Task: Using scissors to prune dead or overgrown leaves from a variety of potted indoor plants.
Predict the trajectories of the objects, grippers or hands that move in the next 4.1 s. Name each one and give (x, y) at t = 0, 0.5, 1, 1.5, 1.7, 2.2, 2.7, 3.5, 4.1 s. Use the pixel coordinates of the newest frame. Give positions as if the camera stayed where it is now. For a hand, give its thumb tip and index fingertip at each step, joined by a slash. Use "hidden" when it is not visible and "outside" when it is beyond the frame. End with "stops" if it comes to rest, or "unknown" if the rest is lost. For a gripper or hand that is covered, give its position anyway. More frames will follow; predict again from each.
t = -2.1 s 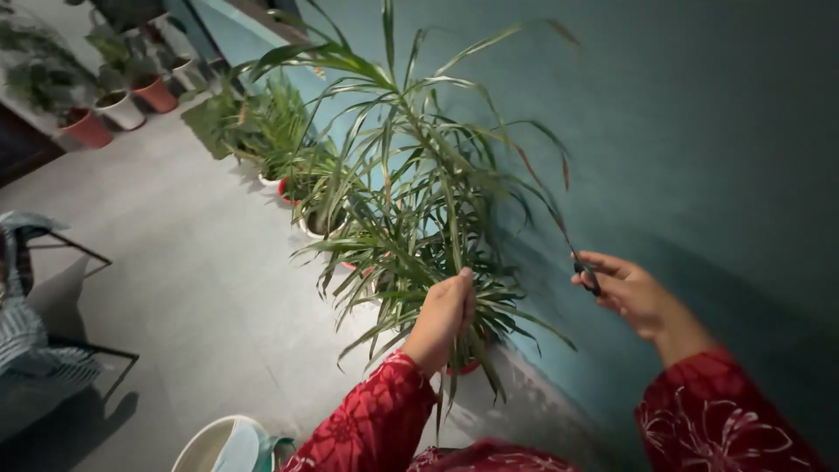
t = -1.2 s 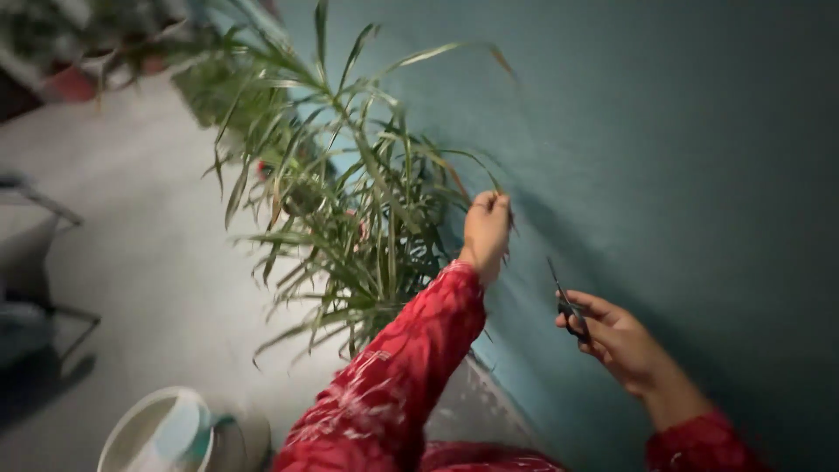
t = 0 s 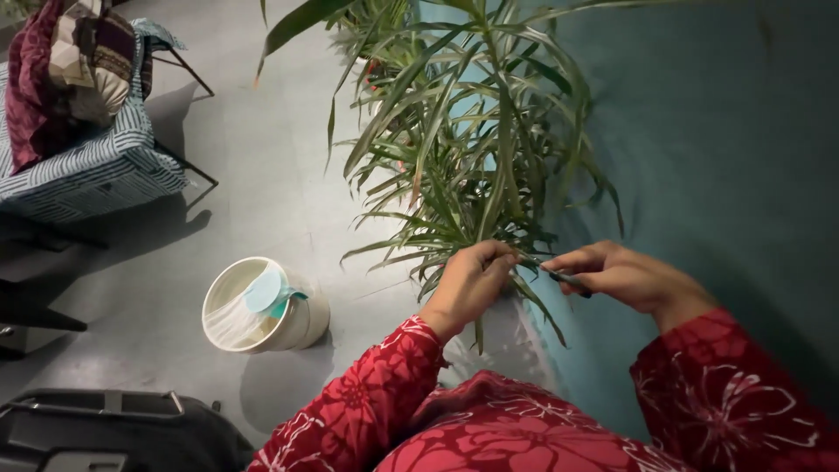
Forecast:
small black-handled scissors: (558, 275) (596, 291) (642, 315) (611, 279) (613, 294) (599, 280) (609, 284) (616, 284) (598, 305)
left hand: (508, 258)/(516, 259) (544, 220)/(547, 225) (593, 192)/(589, 197) (560, 256)/(571, 241) (558, 261)/(568, 230) (560, 268)/(573, 230) (563, 266)/(576, 232) (553, 258)/(552, 255) (541, 258)/(553, 261)
right hand: (576, 281)/(547, 266) (605, 298)/(586, 280) (658, 328)/(635, 307) (625, 284)/(605, 267) (623, 298)/(597, 279) (611, 282)/(585, 271) (611, 292)/(586, 279) (628, 290)/(613, 275) (604, 313)/(587, 293)

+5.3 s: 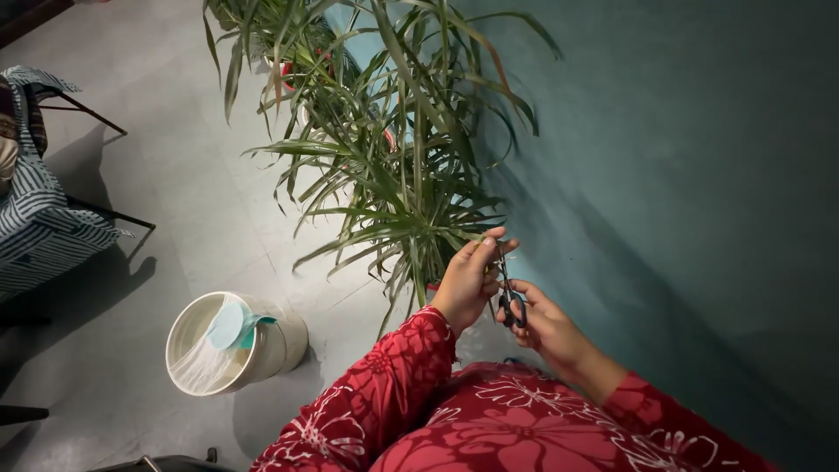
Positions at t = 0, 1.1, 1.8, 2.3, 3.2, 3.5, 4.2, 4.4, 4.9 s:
small black-handled scissors: (509, 296) (513, 312) (547, 302) (557, 310) (563, 337) (565, 323) (518, 323) stops
bunch of dry leaf clippings: (490, 296) (487, 297) (507, 326) (494, 334) (526, 320) (522, 327) hidden hidden hidden
left hand: (489, 240)/(501, 233) (494, 247)/(502, 238) (511, 296)/(527, 297) (488, 296)/(499, 296) (534, 278)/(541, 279) (526, 282)/(530, 286) (476, 331)/(483, 332) (471, 336)/(480, 344) (469, 336)/(475, 337)
right hand: (514, 302)/(501, 286) (523, 313)/(510, 299) (552, 305)/(542, 298) (560, 310)/(549, 303) (574, 341)/(559, 327) (575, 331)/(563, 313) (531, 323)/(509, 321) (530, 322)/(505, 324) (538, 326)/(515, 323)

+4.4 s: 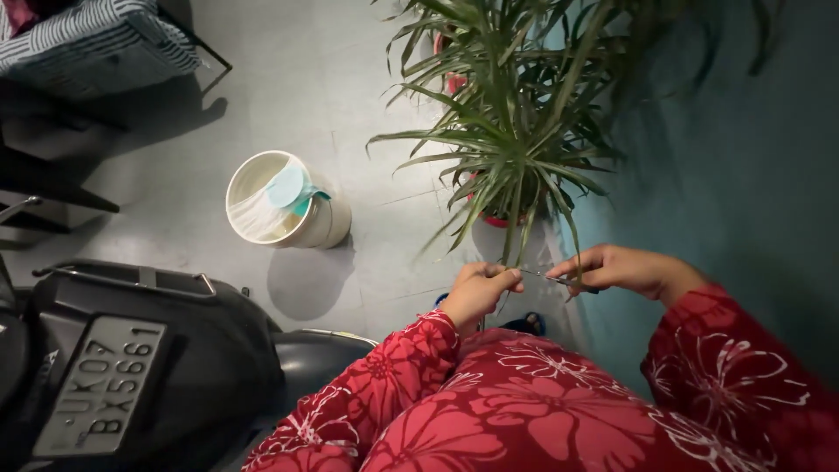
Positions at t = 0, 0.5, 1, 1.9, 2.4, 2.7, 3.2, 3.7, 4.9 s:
small black-handled scissors: (564, 281) (568, 283) (608, 285) (605, 288) (609, 262) (587, 233) hidden hidden (537, 247)
left hand: (516, 274)/(520, 285) (511, 274)/(515, 277) (514, 251)/(504, 266) (613, 184)/(618, 189) (543, 180)/(545, 185) (538, 192)/(541, 197) (523, 210)/(527, 217) (529, 221)/(529, 230) (432, 197)/(445, 222)
right hand: (579, 283)/(550, 277) (585, 290)/(560, 278) (620, 294)/(598, 277) (616, 292)/(597, 280) (622, 265)/(604, 254) (591, 235)/(581, 222) (560, 206)/(549, 204) (560, 210)/(550, 207) (550, 248)/(528, 239)

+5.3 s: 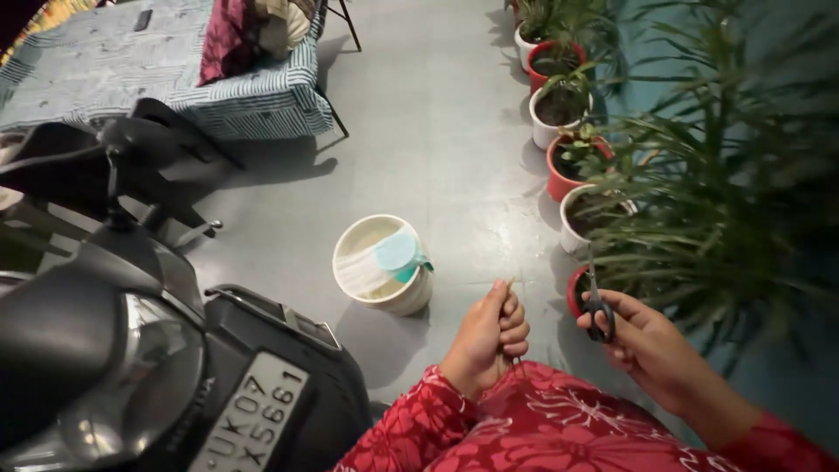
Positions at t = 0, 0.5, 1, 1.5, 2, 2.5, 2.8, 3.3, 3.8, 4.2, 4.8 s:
small black-handled scissors: (596, 305) (533, 191) (489, 133) (484, 69) (523, 2) outside outside (531, 55) (533, 103) outside outside
bunch of dry leaf clippings: (509, 328) (462, 265) (388, 161) (451, 57) outside outside outside (537, 33) (540, 15) outside outside
left hand: (500, 280)/(504, 312) (446, 209)/(453, 238) (374, 138)/(388, 156) (469, 45)/(477, 48) outside outside outside (527, 37)/(526, 43) outside/(561, 16) outside outside
right hand: (604, 312)/(585, 300) (536, 196)/(527, 189) (493, 131)/(489, 128) (489, 66)/(489, 62) (523, 18)/(531, 12) outside outside (520, 64)/(533, 73) (524, 101)/(541, 110) (580, 22)/(599, 22) outside

